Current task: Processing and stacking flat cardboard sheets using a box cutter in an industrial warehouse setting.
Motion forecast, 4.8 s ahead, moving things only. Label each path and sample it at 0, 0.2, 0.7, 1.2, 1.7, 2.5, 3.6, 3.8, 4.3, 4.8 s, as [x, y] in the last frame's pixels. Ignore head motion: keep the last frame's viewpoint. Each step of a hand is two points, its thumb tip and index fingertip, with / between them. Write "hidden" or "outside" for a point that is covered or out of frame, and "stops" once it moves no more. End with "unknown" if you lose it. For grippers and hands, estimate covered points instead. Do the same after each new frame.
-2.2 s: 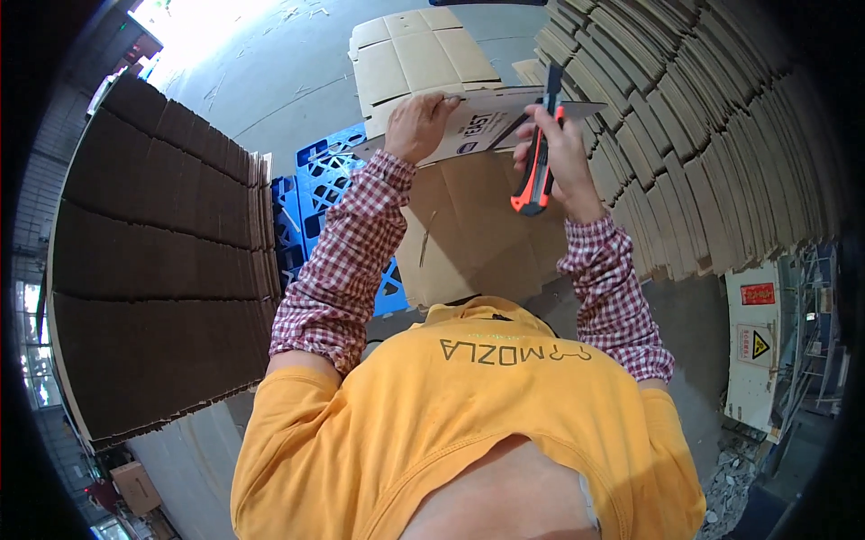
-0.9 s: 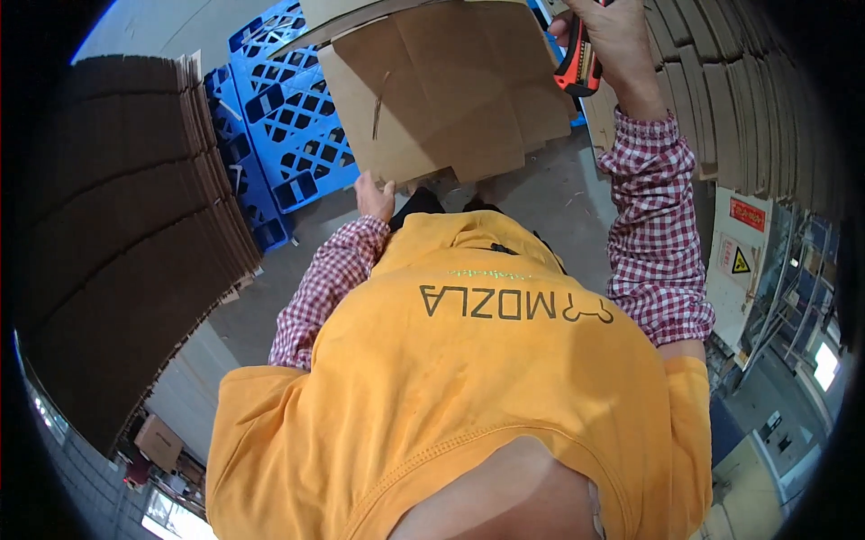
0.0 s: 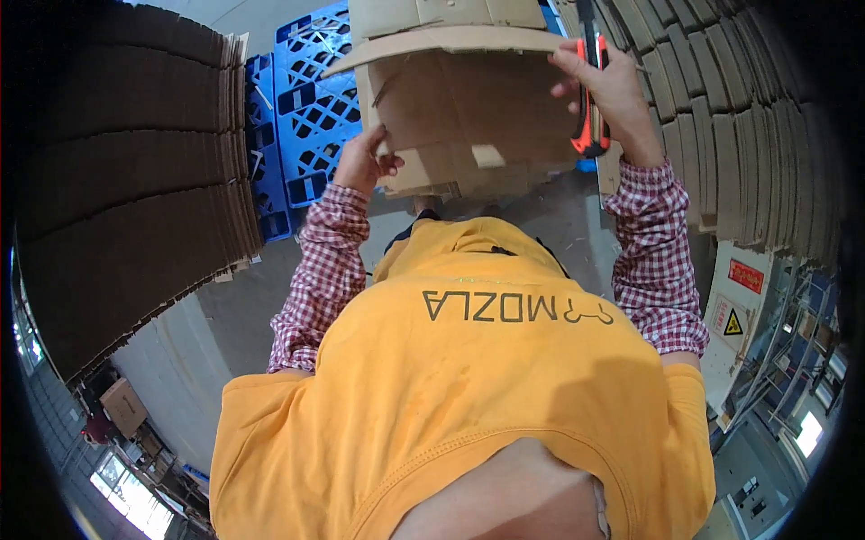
orange and black box cutter: [592, 88] [586, 87] [558, 21] [557, 4] outside outside [556, 3] [558, 2] [562, 31] [575, 44]
bundle of flattened cardboard boxes: [453, 39] [433, 41] outside outside outside outside outside outside [420, 20] [427, 31]
flat cardboard sheet: [466, 119] [433, 69] [439, 15] outside outside outside [478, 5] [478, 5] [425, 23] hidden
left hand: [380, 126]/[389, 136] [345, 75]/[358, 82] [319, 37]/[346, 52] outside outside outside outside outside [393, 148]/[382, 141] [395, 163]/[392, 174]
right hand: [561, 51]/[561, 45] [550, 66]/[550, 44] [524, 6]/outside outside outside outside outside outside outside outside

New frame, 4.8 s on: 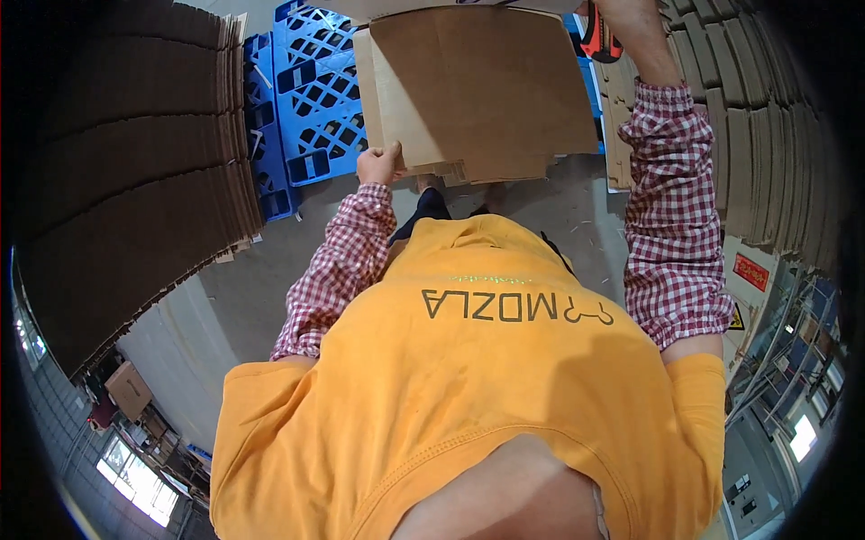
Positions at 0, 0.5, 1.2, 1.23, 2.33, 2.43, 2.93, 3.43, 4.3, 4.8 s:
orange and black box cutter: [599, 27] [603, 28] outside outside outside outside outside outside outside [627, 53]
bundle of flattened cardboard boxes: [432, 4] outside outside outside outside outside outside outside outside [464, 14]
flat cardboard sheet: [476, 94] [459, 9] outside outside [492, 9] [494, 10] [497, 14] [494, 7] [488, 6] [471, 17]
left hand: [397, 141]/[394, 153] [330, 23]/[343, 25] outside outside outside outside outside outside outside [432, 185]/[428, 186]
right hand: outside [572, 29]/outside outside outside [565, 2]/outside [566, 0]/outside outside outside outside outside

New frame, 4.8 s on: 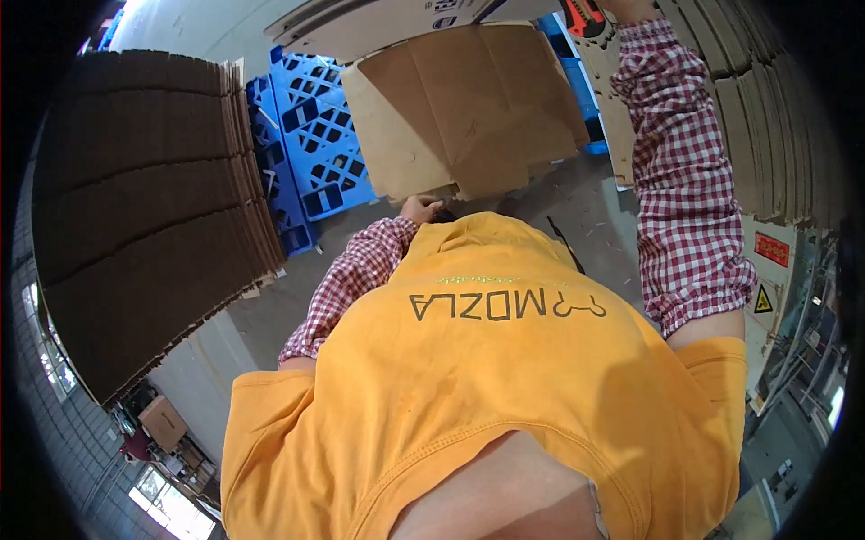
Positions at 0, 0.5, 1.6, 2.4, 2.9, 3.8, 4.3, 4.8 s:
orange and black box cutter: [581, 13] [568, 18] outside outside outside outside outside outside
bundle of flattened cardboard boxes: [412, 16] [364, 44] outside outside outside outside outside outside
flat cardboard sheet: [426, 19] [370, 46] hidden hidden hidden hidden hidden hidden
flat cardboard sheet: [462, 111] [451, 110] [439, 3] outside [459, 10] [461, 9] outside outside
left hand: [440, 202]/[437, 204] [470, 185]/[476, 193] [403, 17]/[401, 30] outside outside outside outside outside

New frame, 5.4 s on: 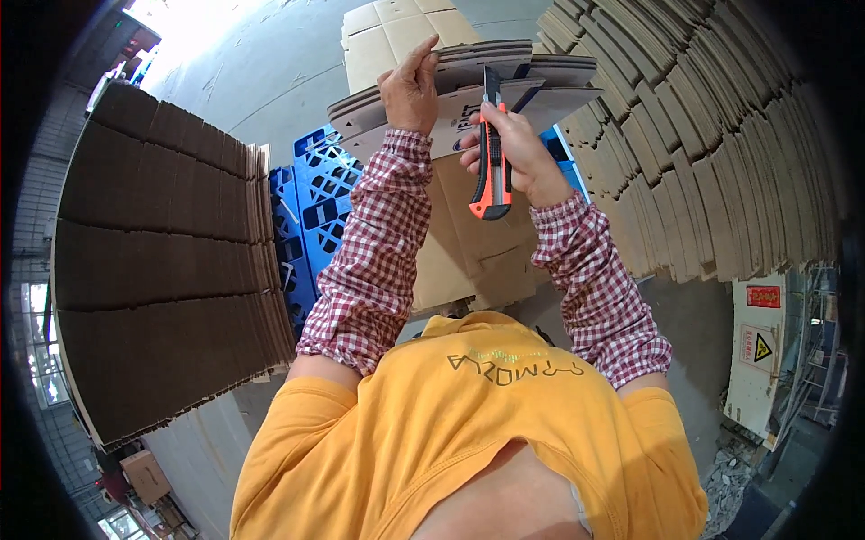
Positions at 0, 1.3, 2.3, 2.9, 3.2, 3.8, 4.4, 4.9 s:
orange and black box cutter: [492, 151] [484, 172] [479, 207] [513, 103] [513, 101] [479, 132] [517, 96] [518, 101]
left hand: [434, 56]/[432, 40] [435, 66]/[435, 49] [430, 63]/[431, 47] [431, 67]/[427, 57] [429, 69]/[428, 72] [426, 72]/[427, 77] [433, 73]/[433, 73] [462, 70]/[456, 74]
right hand: [483, 102]/[472, 120] [476, 121]/[463, 140] [459, 151]/[453, 175] [498, 71]/[512, 60] [504, 65]/[510, 66] [468, 81]/[458, 101] [496, 58]/[500, 72] [500, 65]/[501, 72]

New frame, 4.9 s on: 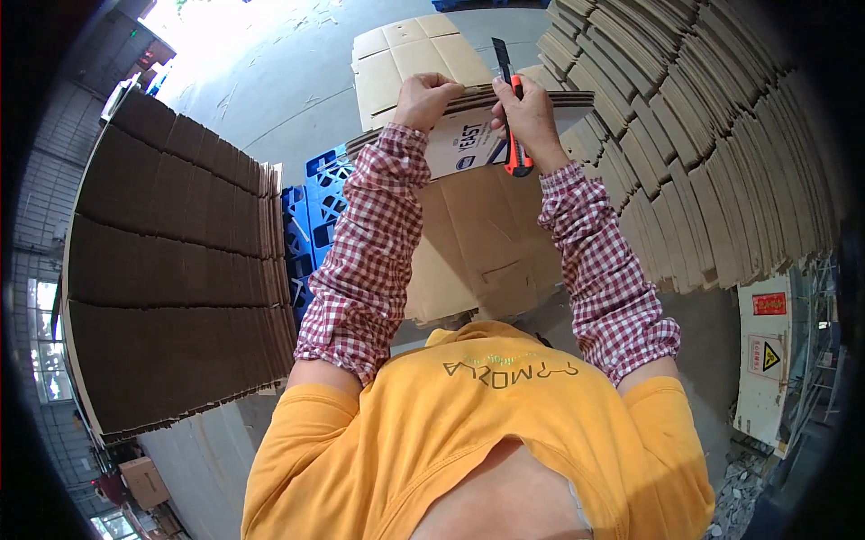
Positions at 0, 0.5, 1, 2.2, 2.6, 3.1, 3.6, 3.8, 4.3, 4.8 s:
orange and black box cutter: [514, 115] [517, 118] [516, 119] [525, 177] [539, 173] [535, 189] [512, 143] [505, 132] [499, 160] [508, 175]
bundle of flattened cardboard boxes: [470, 123] [472, 128] [472, 142] [437, 189] [456, 175] [482, 178] [468, 141] [467, 137] [435, 168] [427, 191]
flat cardboard sheet: [472, 140] [474, 143] [472, 151] [437, 190] [457, 178] hidden hidden hidden hidden hidden
flat cardboard sheet: [487, 243] [487, 243] [487, 243] [480, 248] [491, 232] [483, 191] [470, 158] [470, 157] [446, 173] hidden
flat cardboard sheet: hidden hidden hidden hidden hidden [489, 250] [489, 250] [489, 250] [489, 250] [468, 244]
left hand: [461, 87]/[457, 92] [465, 90]/[462, 94] [463, 92]/[464, 92] [482, 314]/[483, 313] [480, 279]/[483, 281] [452, 189]/[461, 195] [471, 156]/[465, 147] [463, 134]/[456, 131] [466, 316]/[466, 316] [476, 313]/[476, 315]
right hand: [496, 81]/[497, 88] [499, 83]/[501, 97] [499, 86]/[503, 98] [501, 102]/[509, 117] [508, 114]/[516, 129] [518, 171]/[516, 161] [499, 111]/[500, 106] [492, 100]/[494, 98] [488, 80]/[499, 97] [496, 89]/[503, 104]

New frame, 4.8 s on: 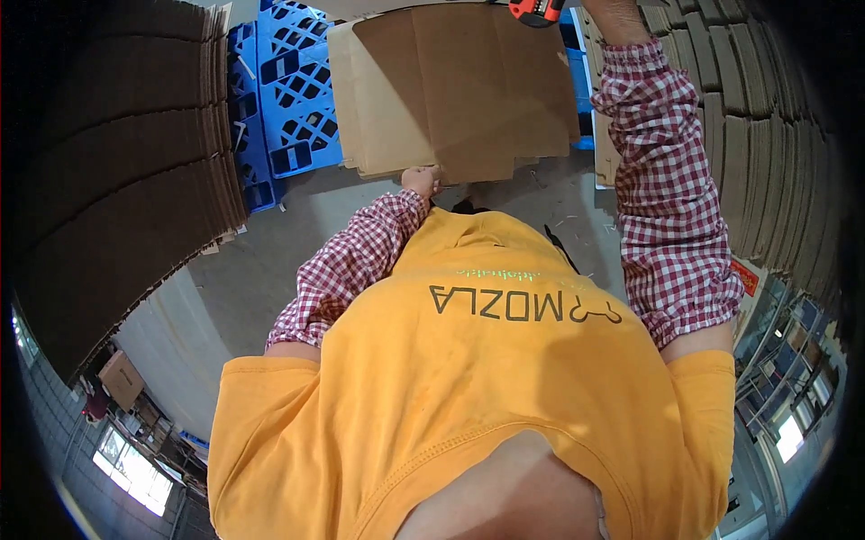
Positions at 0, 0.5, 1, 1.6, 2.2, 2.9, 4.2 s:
orange and black box cutter: [537, 9] [570, 11] outside outside outside [529, 25] outside
bundle of flattened cardboard boxes: [399, 4] outside outside outside outside outside outside
flat cardboard sheet: [453, 92] [464, 31] outside outside outside stops
left hand: [441, 165]/[441, 167] [426, 39]/[433, 46] outside outside outside outside outside

